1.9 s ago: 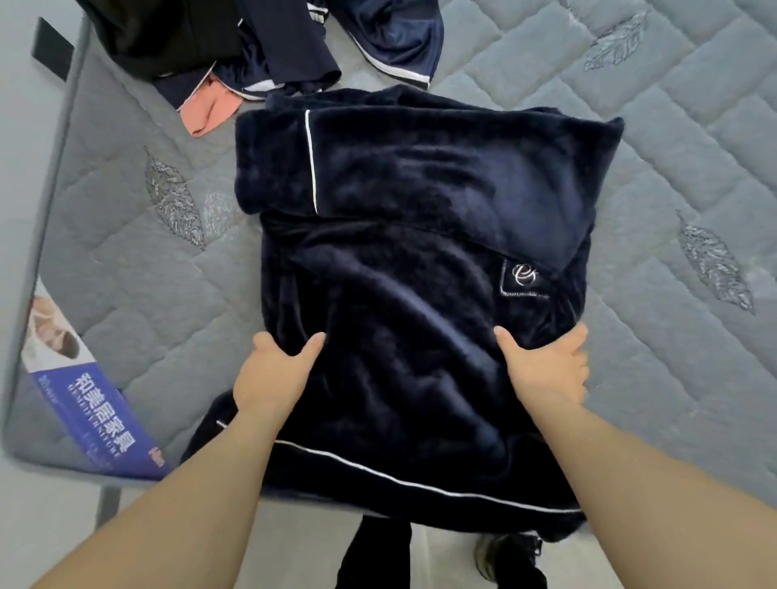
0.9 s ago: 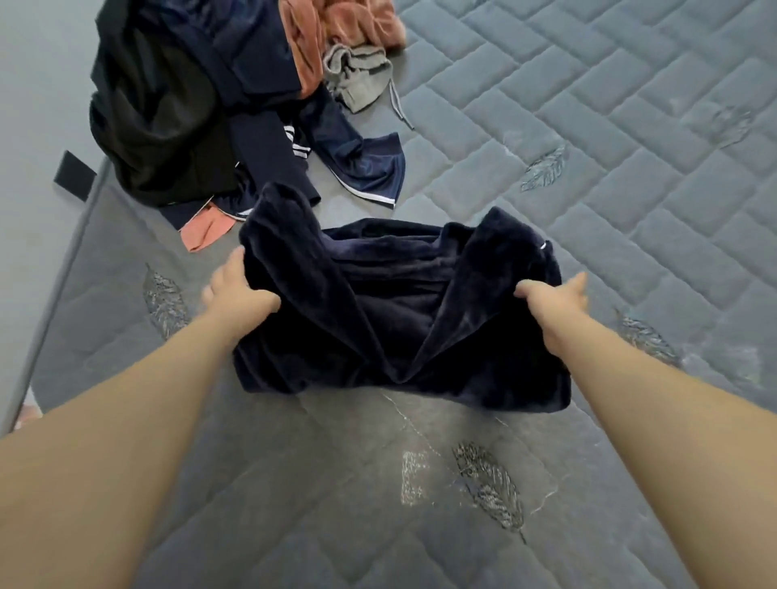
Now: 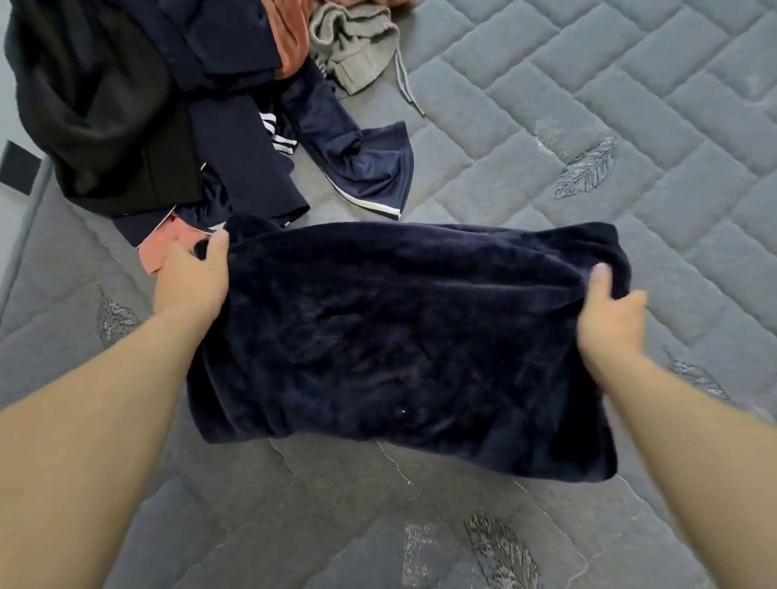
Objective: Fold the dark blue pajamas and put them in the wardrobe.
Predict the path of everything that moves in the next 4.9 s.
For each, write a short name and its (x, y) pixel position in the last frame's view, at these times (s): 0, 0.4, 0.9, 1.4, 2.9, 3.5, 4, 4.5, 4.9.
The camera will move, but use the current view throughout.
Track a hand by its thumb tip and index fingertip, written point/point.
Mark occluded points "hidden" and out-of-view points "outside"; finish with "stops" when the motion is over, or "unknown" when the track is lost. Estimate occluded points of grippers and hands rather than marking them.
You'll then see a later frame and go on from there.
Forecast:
dark blue velvet pajama top: (407, 340) (408, 341) (400, 356) (395, 338) (546, 365) (515, 352) (571, 370) outside hidden
left hand: (220, 231)/(209, 253) (235, 367)/(226, 400) (220, 287)/(192, 310) (144, 233)/(155, 245) (551, 286)/(525, 266) (492, 285)/(415, 265) (527, 384)/(467, 359) outside/(752, 486) unknown
right hand: (600, 268)/(614, 299) (535, 369)/(554, 419) (516, 334)/(578, 304) (386, 286)/(410, 245) (619, 303)/(589, 318) (560, 283)/(543, 289) (626, 341)/(604, 346) outside unknown

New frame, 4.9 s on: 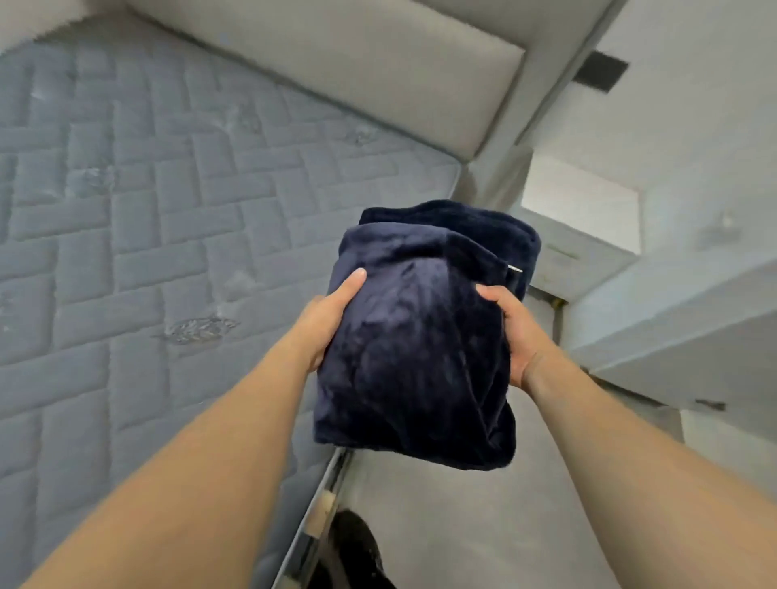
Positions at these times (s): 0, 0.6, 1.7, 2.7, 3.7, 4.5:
dark blue velvet pajama top: (422, 334) outside hidden hidden hidden hidden
left hand: (371, 270)/(373, 295) outside unknown
right hand: (467, 292)/(444, 301) outside unknown

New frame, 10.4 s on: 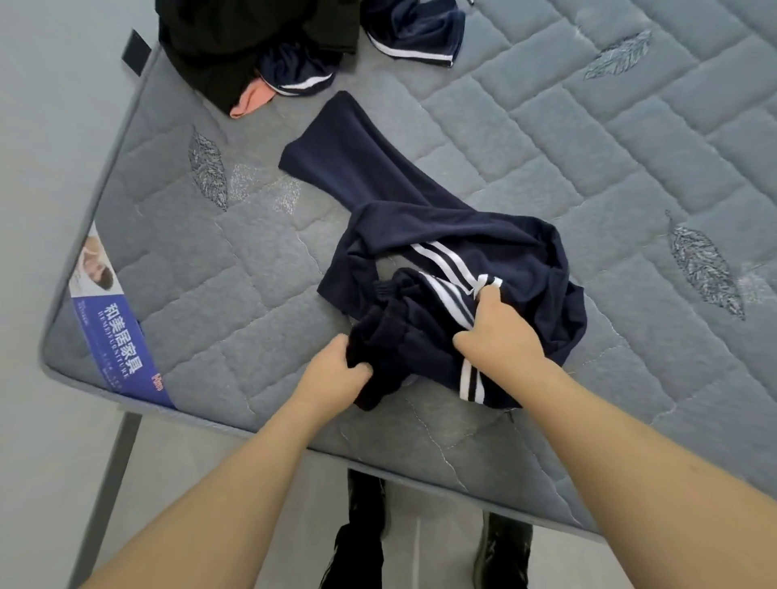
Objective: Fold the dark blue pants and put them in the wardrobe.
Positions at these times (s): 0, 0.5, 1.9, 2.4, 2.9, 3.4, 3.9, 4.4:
dark blue pants with white stripes: (443, 279) (441, 285) (569, 294) (567, 310) (648, 293) (551, 275) (527, 244) (484, 254)
left hand: (365, 364)/(361, 359) (326, 329)/(331, 321) (497, 256)/(478, 274) (480, 381)/(484, 389) (429, 290)/(420, 281) (359, 255)/(362, 259) (321, 201)/(298, 189) (275, 228)/(278, 229)
right hand: (468, 333)/(479, 306) (473, 307)/(490, 299) (658, 371)/(643, 357) (618, 233)/(628, 227) (740, 295)/outside (513, 224)/(512, 225) (484, 188)/(491, 124) (435, 205)/(436, 208)

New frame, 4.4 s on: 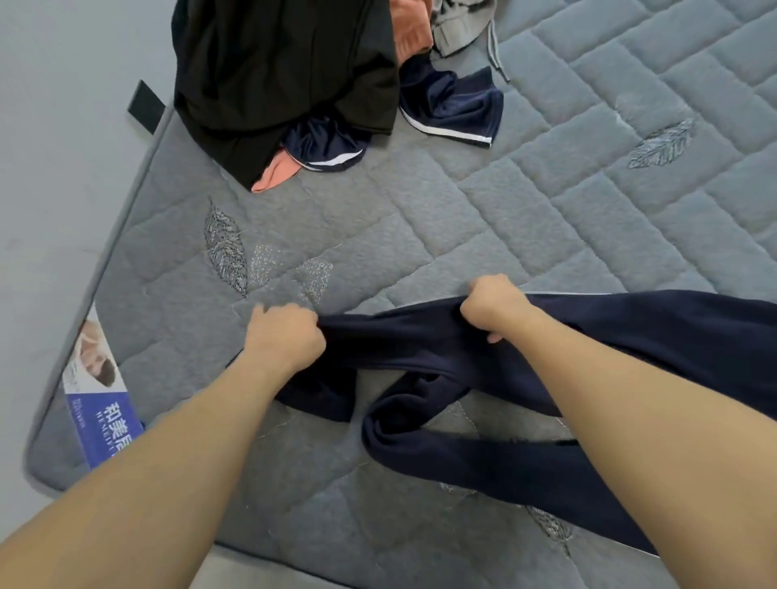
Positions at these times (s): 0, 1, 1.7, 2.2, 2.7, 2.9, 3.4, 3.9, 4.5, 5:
dark blue pants with white stripes: (559, 401) (546, 350) (518, 360) (554, 404) (612, 423) (651, 437) (648, 424) (643, 405) (682, 493) (605, 479)
left hand: (305, 329)/(305, 324) (344, 379)/(342, 375) (422, 386)/(423, 382) (431, 510)/(390, 488) (625, 389)/(616, 380) (662, 359)/(647, 339) (674, 304)/(670, 299) (679, 306)/(659, 266) (651, 446)/(663, 429) (602, 573)/(597, 537)
right hand: (480, 306)/(478, 305) (462, 330)/(456, 336) (698, 549)/(719, 493) outside outside outside outside outside outside outside

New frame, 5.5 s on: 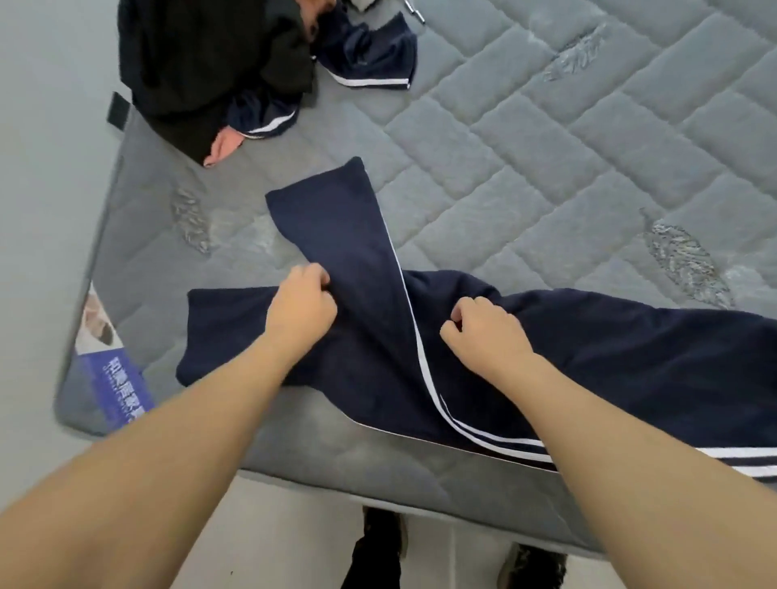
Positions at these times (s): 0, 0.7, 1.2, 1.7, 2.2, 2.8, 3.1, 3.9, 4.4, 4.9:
dark blue pants with white stripes: (449, 370) (397, 344) (405, 357) (381, 353) (377, 361) (347, 354) (290, 370) (510, 365) (629, 392) (657, 388)
left hand: (319, 294)/(326, 284) (222, 287)/(225, 283) (208, 347)/(209, 335) (171, 381)/(165, 351) (205, 422)/(205, 404) (175, 334)/(172, 350) (181, 343)/(183, 371) (443, 350)/(449, 338) outside (585, 294)/(541, 308)
right hand: (450, 320)/(459, 318) (354, 386)/(348, 372) (352, 397)/(334, 375) (315, 395)/(320, 386) (300, 407)/(311, 381) (264, 315)/(285, 285) (212, 305)/(232, 305) (441, 226)/(455, 265) outside outside

